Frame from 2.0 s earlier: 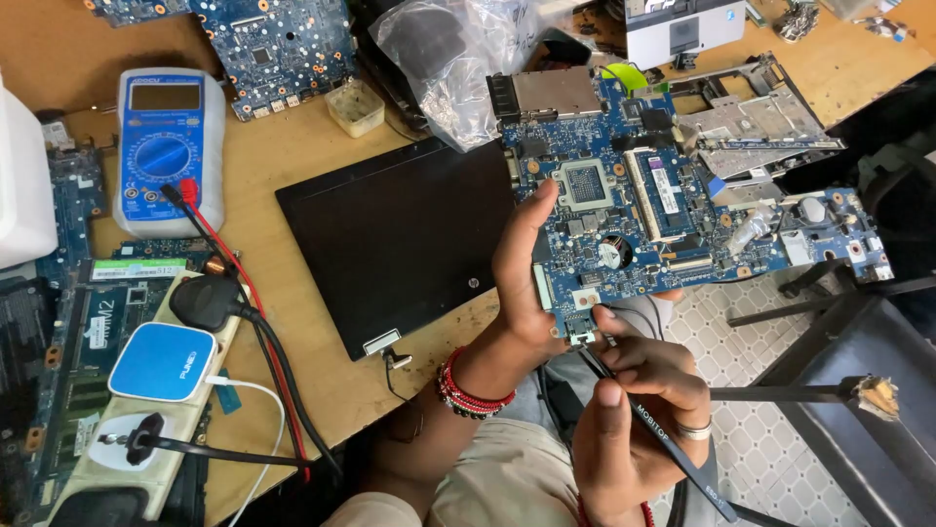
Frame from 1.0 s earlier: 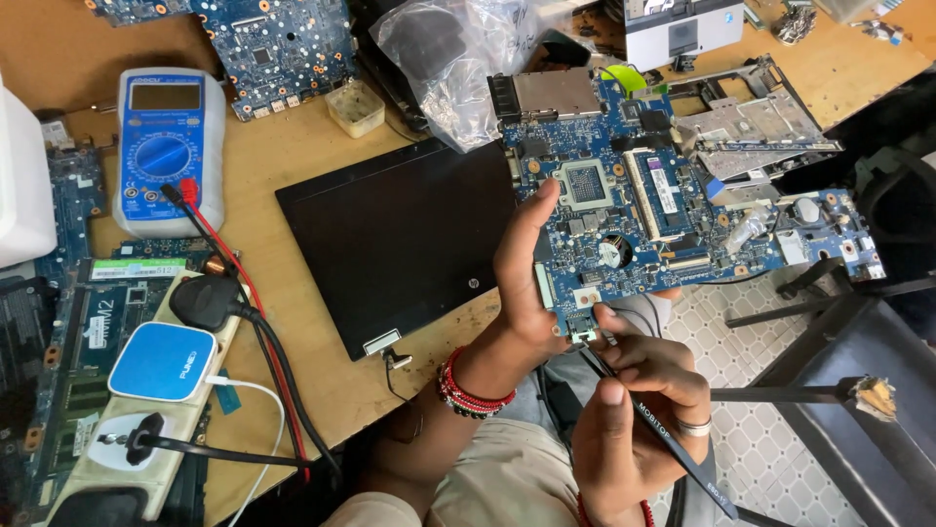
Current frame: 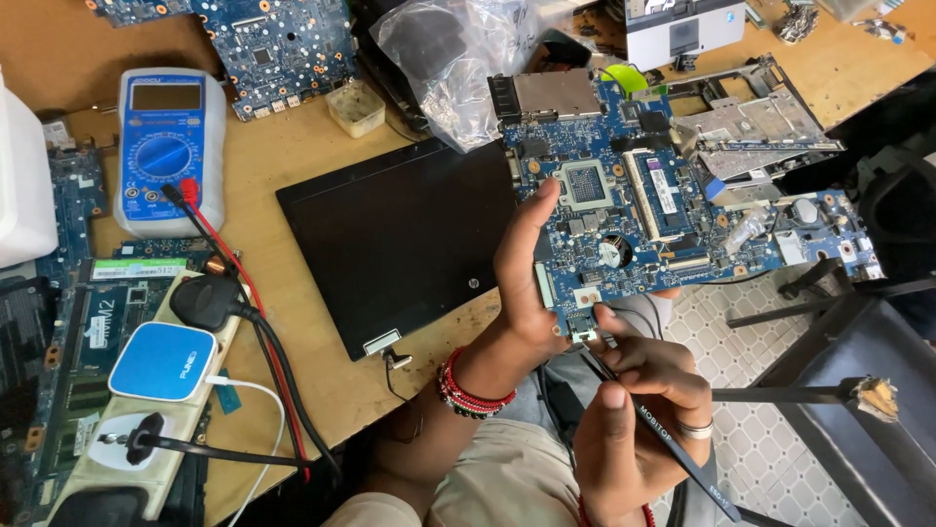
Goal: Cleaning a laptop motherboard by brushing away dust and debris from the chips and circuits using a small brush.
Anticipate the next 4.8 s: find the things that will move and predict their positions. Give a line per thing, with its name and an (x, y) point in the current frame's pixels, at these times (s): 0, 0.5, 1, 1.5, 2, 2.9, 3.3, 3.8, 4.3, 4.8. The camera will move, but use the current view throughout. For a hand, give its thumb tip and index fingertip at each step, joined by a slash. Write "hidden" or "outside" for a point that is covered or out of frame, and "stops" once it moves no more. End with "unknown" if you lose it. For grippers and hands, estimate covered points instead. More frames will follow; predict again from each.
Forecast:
left hand: (601, 294)/(547, 193) (587, 281)/(549, 194) (593, 291)/(548, 195) (607, 294)/(545, 195) (601, 285)/(549, 194) (585, 255)/(555, 193) (591, 274)/(554, 194) (592, 272)/(553, 193) (575, 247)/(560, 194) (568, 243)/(555, 193)

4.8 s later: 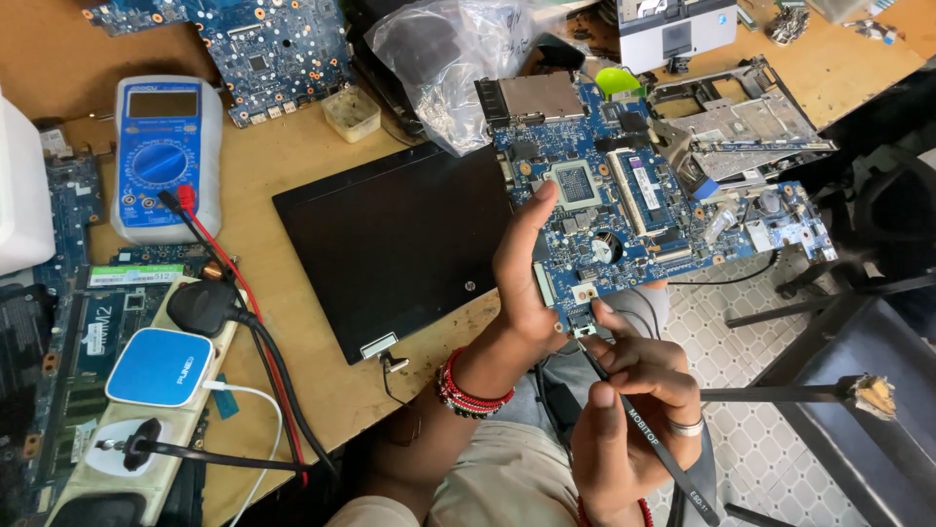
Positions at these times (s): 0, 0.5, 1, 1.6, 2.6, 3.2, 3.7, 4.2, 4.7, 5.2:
left hand: (562, 246)/(549, 197) (572, 243)/(557, 199) (586, 253)/(553, 195) (628, 274)/(557, 201) (570, 241)/(557, 196) (578, 242)/(560, 196) (611, 263)/(568, 199) (569, 240)/(562, 202) (554, 190)/(595, 183) (556, 200)/(579, 188)

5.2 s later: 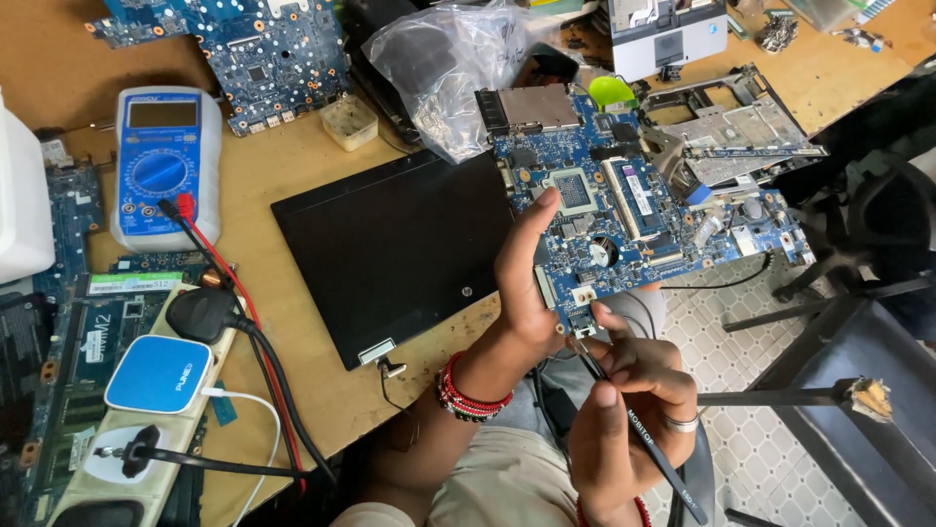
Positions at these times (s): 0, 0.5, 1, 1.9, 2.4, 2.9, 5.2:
left hand: (551, 206)/(574, 195) (552, 191)/(601, 189) (607, 272)/(564, 209) (550, 214)/(566, 197) (562, 250)/(554, 202) (555, 238)/(558, 199) (545, 190)/(564, 160)

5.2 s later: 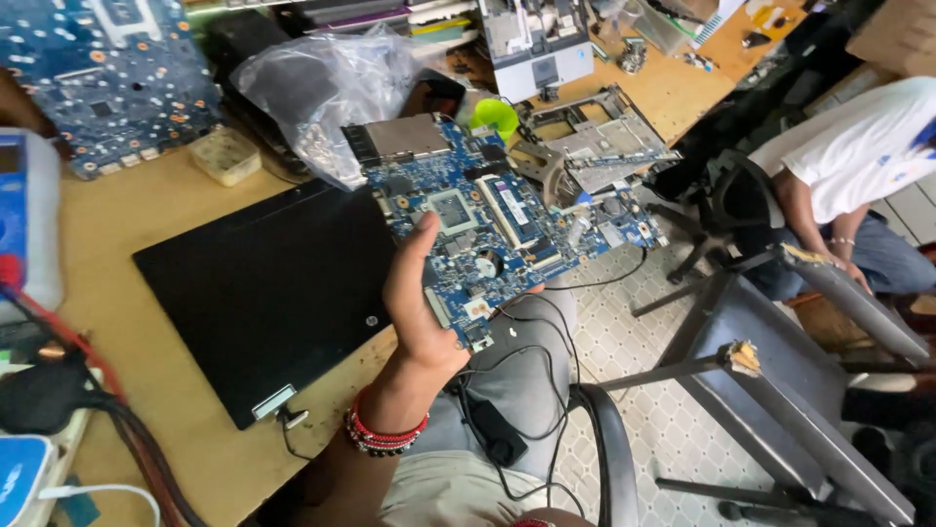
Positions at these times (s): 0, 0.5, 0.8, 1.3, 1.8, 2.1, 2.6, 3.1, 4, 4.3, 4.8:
blue laptop motherboard with RAM stick: (496, 221) (496, 219) (506, 224) (506, 230) (381, 222) (358, 229) (381, 232) (423, 224) (425, 208) (393, 211) (399, 209)
black tweezers: hidden hidden hidden (560, 441) (586, 302) (500, 253) (485, 251) hidden hidden hidden hidden
pink toothbrush: hidden hidden hidden hidden (491, 287) (491, 287) (521, 324) (552, 362) (511, 397) (558, 355) (521, 400)
left hand: (434, 225)/(451, 194) (440, 219)/(463, 192) (452, 267)/(447, 219) (424, 287)/(423, 240) (346, 314)/(334, 256) (367, 300)/(329, 288) (349, 270)/(368, 249) (380, 271)/(435, 250) (412, 279)/(425, 265) (405, 288)/(430, 237) (392, 278)/(413, 228)

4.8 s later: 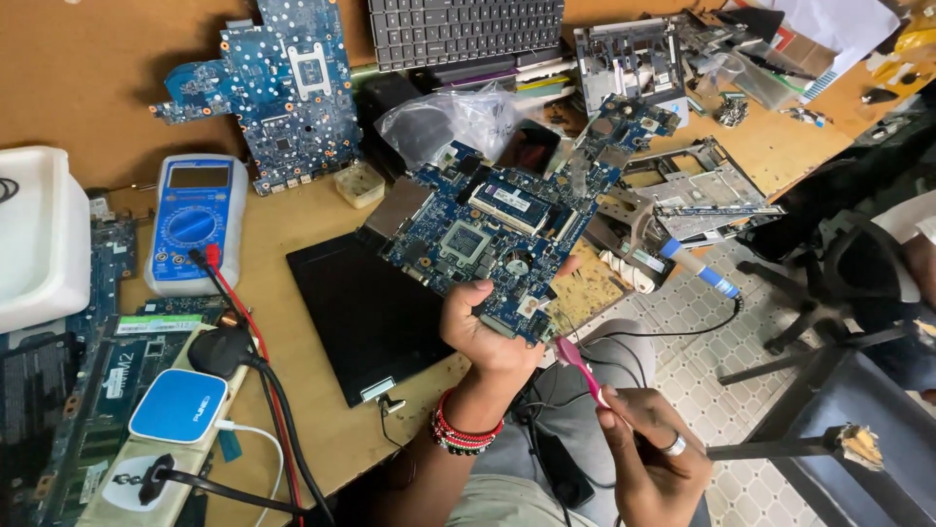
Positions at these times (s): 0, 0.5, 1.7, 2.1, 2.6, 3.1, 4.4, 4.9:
blue laptop motherboard with RAM stick: (502, 224) (512, 226) (532, 228) (514, 228) (505, 231) (511, 231) (554, 247) (580, 263)
pink toothbrush: (598, 395) (586, 396) (590, 392) (618, 367) (609, 409) (575, 400) (644, 371) (620, 395)
left hand: (489, 282)/(511, 242) (492, 285)/(506, 277) (502, 308)/(511, 313) (511, 320)/(527, 302) (512, 339)/(531, 308) (506, 345)/(513, 343) (512, 345)/(513, 347) (527, 354)/(525, 352)
right hand: (599, 413)/(606, 393) (585, 414)/(593, 396) (589, 394)/(594, 387) (625, 376)/(625, 376) (608, 427)/(617, 390) (586, 420)/(578, 403) (649, 394)/(648, 386) (620, 413)/(624, 403)

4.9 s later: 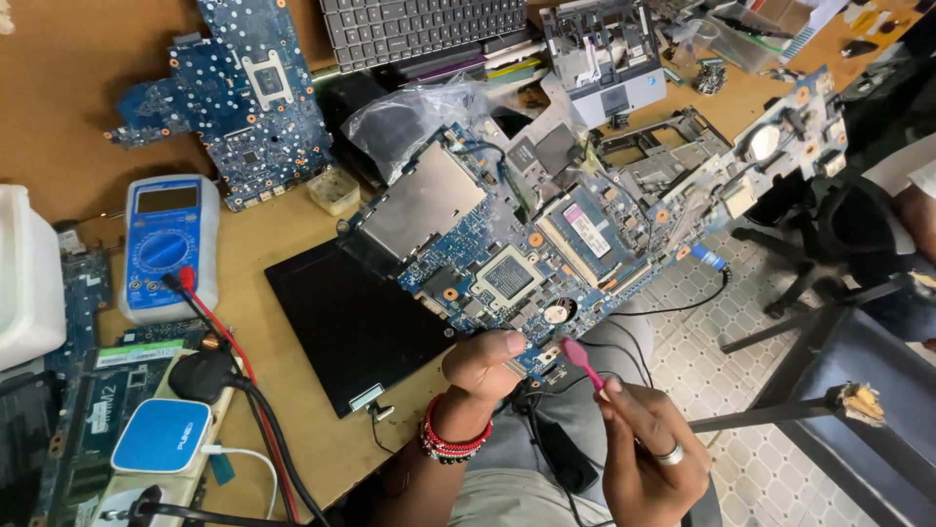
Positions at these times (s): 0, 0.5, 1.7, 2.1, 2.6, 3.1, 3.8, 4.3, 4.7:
blue laptop motherboard with RAM stick: (563, 249) (580, 251) (573, 245) (586, 245) (603, 255) (630, 248) (630, 252) (638, 269) (638, 270)
pink toothbrush: (601, 386) (637, 353) (622, 362) (626, 353) (594, 369) (655, 335) (598, 397) (656, 391) (662, 382)
left hand: (518, 346)/(515, 345) (522, 336)/(531, 341) (513, 330)/(506, 349) (513, 320)/(510, 309) (518, 311)/(518, 297) (558, 295)/(545, 301) (548, 318)/(533, 293) (512, 305)/(506, 292) (479, 294)/(471, 247)
right hand: (609, 400)/(611, 390) (631, 378)/(632, 368) (630, 379)/(639, 357) (625, 378)/(630, 362) (608, 388)/(605, 377) (659, 349)/(655, 370) (612, 416)/(606, 400) (656, 411)/(665, 388) (661, 403)/(671, 383)

